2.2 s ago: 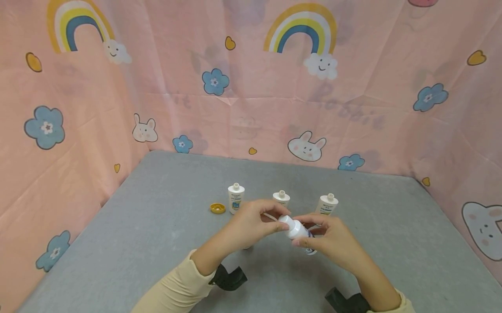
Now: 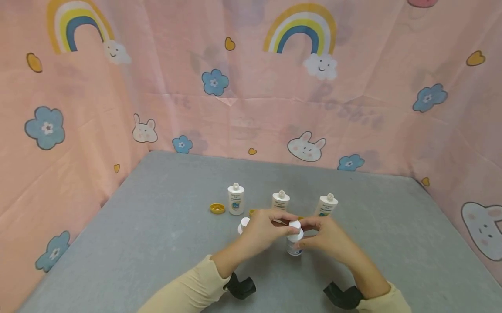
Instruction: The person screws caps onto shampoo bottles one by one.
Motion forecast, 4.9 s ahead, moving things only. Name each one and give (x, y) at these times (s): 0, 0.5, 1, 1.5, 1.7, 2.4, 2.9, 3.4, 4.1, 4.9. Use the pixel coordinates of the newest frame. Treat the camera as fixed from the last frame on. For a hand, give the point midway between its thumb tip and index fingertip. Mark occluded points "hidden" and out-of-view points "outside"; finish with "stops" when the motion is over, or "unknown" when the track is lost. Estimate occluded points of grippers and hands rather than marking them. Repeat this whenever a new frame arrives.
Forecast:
left hand: (306, 225) (306, 228) (307, 230) (305, 227) (298, 216) (240, 184) (226, 188) (226, 197) (227, 206) (227, 200)
right hand: (297, 235) (299, 238) (300, 238) (299, 239) (299, 234) (289, 199) (257, 191) (247, 193) stops

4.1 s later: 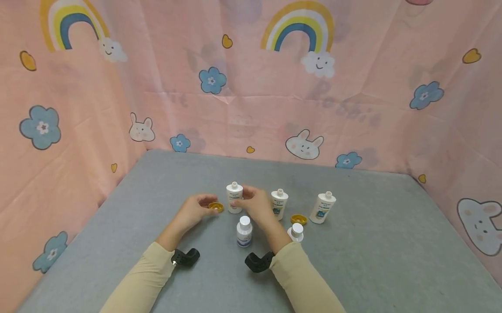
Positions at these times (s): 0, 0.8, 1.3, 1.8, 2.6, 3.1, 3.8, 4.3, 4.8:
white shampoo bottle: (235, 198) (238, 196) (253, 203) (273, 212) (282, 223) (284, 224) (285, 234) stops
yellow oval cap: (216, 207) (217, 203) (221, 193) (236, 192) (258, 193) (258, 200) (264, 209) (266, 216) (268, 218)
left hand: (226, 204) (225, 199) (231, 189) (246, 190) (267, 193) (267, 197) (275, 208) (276, 213) (278, 216)
right hand: (242, 193) (244, 192) (258, 198) (279, 205) (285, 212) (286, 213) (281, 226) stops

